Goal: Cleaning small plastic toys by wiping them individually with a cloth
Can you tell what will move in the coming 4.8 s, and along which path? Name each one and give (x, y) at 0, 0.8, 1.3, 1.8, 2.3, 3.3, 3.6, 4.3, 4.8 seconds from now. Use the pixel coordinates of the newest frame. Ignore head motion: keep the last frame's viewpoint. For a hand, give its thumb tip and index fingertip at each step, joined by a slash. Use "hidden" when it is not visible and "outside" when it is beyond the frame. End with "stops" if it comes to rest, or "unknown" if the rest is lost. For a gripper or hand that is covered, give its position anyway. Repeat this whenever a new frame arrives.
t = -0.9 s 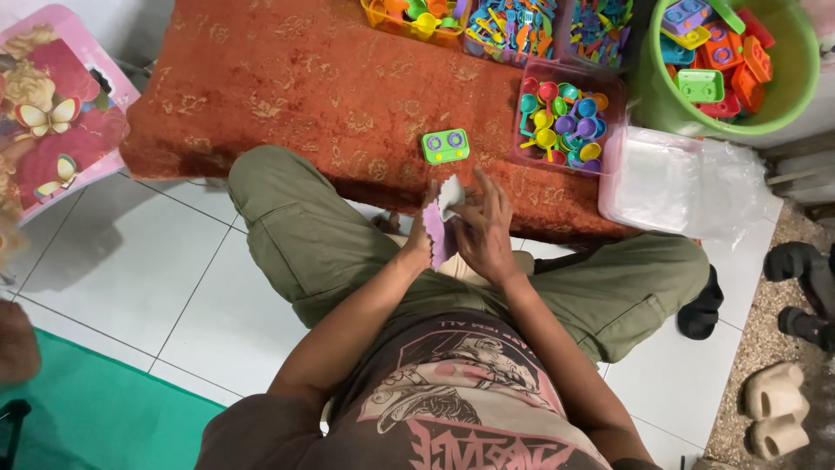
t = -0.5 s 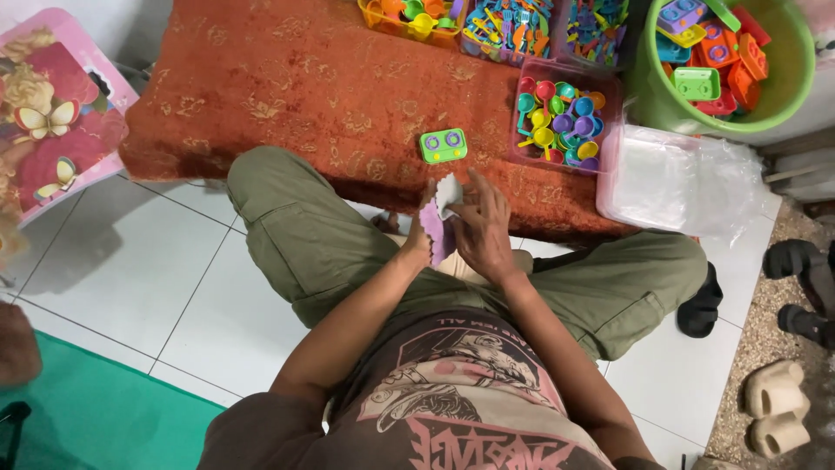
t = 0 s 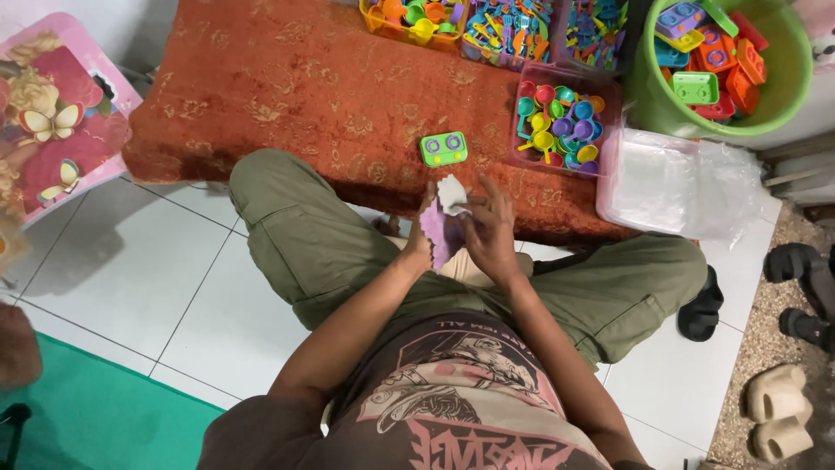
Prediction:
purple cloth with zigzag edges: (444, 219) (435, 218) (438, 217) (442, 218) (443, 217) (441, 217) (459, 210) (451, 207) (445, 212)
left hand: (454, 165)/(475, 184) (457, 168)/(477, 189) (461, 170)/(481, 192) (436, 163)/(464, 182) (428, 180)/(451, 198) (445, 182)/(459, 198) (436, 178)/(459, 189) (417, 174)/(466, 177) (420, 172)/(474, 175)
right hand: (463, 214)/(455, 207) (451, 221)/(451, 215) (450, 221)/(449, 218) (448, 220)/(448, 219) (448, 219)/(447, 218) (453, 215)/(446, 208) (486, 201)/(479, 207) (430, 246)/(440, 200) (443, 232)/(467, 185)

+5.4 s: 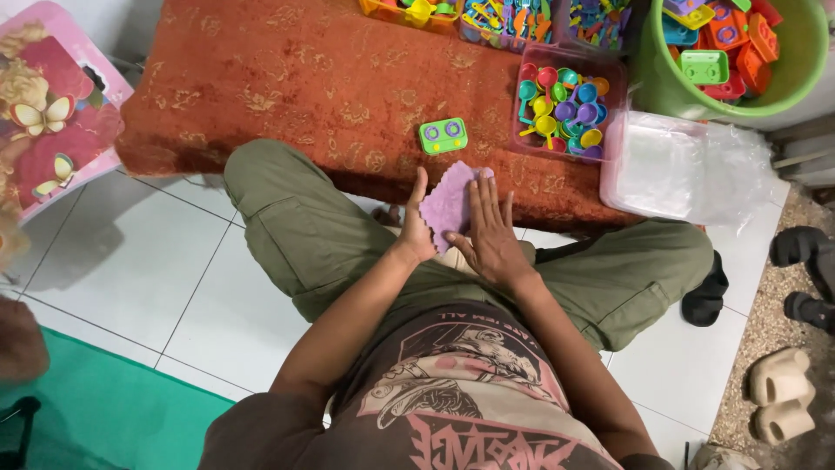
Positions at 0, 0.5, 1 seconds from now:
right hand: (443, 237)/(471, 182) (433, 239)/(460, 181) (425, 252)/(446, 190)

